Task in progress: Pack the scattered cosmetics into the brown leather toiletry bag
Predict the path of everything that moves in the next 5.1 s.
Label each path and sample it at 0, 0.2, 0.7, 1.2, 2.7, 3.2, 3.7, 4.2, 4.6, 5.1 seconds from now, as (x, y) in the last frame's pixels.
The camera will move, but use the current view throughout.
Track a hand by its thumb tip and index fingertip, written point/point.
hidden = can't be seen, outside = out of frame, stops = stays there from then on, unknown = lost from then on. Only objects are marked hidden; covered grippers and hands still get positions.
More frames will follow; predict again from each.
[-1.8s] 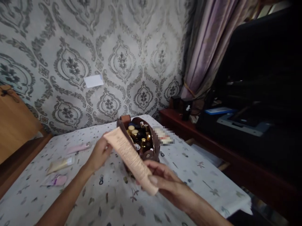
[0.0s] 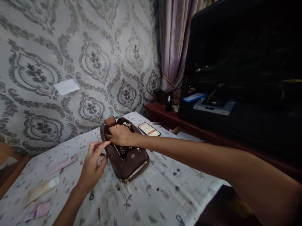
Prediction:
left hand: (105, 154)/(110, 142) (105, 154)/(110, 142) (105, 154)/(109, 141) (107, 155)/(110, 142) (106, 153)/(105, 146) (106, 153)/(105, 148) (106, 153)/(105, 148) (106, 154)/(105, 149) stops
right hand: (108, 139)/(112, 137) (109, 139)/(113, 137) (111, 138)/(110, 135) (111, 141)/(111, 138) (112, 142)/(110, 142) (119, 141)/(115, 141) (123, 141)/(120, 142) (124, 140)/(122, 144) (124, 138)/(123, 140) (123, 138)/(121, 139)

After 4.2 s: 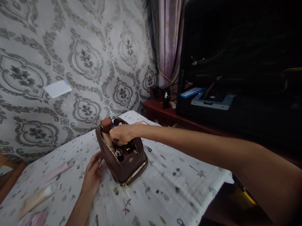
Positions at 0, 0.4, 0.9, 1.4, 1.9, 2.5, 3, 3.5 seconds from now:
right hand: (120, 143)/(118, 146) (120, 140)/(119, 143) (118, 141)/(117, 141) (119, 141)/(117, 143) (114, 139)/(114, 139) (115, 141)/(114, 140) (116, 142)/(113, 141) (118, 141)/(116, 139)

